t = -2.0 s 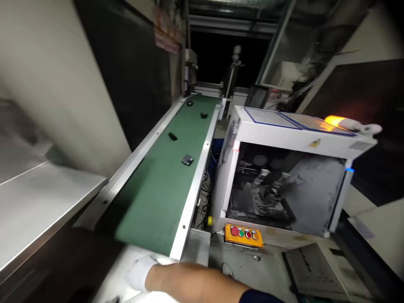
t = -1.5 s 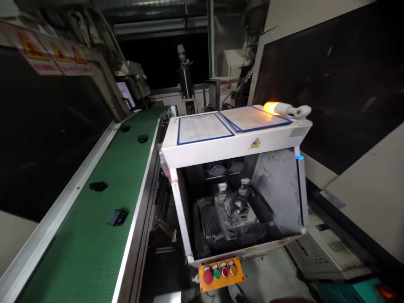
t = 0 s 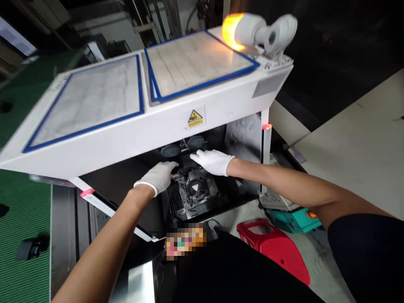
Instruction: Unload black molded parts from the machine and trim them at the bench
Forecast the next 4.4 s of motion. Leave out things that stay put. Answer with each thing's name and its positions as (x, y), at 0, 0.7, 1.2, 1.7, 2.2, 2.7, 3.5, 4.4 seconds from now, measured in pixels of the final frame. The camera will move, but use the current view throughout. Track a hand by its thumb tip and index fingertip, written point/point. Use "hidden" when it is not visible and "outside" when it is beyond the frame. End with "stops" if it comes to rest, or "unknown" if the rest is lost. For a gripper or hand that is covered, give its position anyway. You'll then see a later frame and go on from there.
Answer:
left hand: (171, 173)/(178, 164) (171, 195)/(174, 183) (171, 188)/(169, 179) (171, 174)/(177, 164) (172, 175)/(178, 166) (176, 174)/(176, 168) (185, 166)/(179, 168) (174, 248)/(173, 236)
right hand: (202, 160)/(193, 157) (169, 183)/(166, 184) (176, 193)/(173, 187) (201, 168)/(192, 156) (201, 167)/(192, 160) (198, 170)/(195, 164) (190, 162)/(196, 162) unknown

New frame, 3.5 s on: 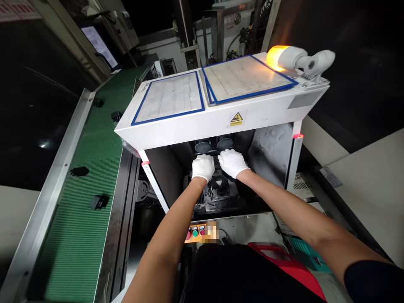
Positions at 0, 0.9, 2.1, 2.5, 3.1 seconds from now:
left hand: (215, 159)/(209, 161) (195, 226)/(194, 217) outside outside outside

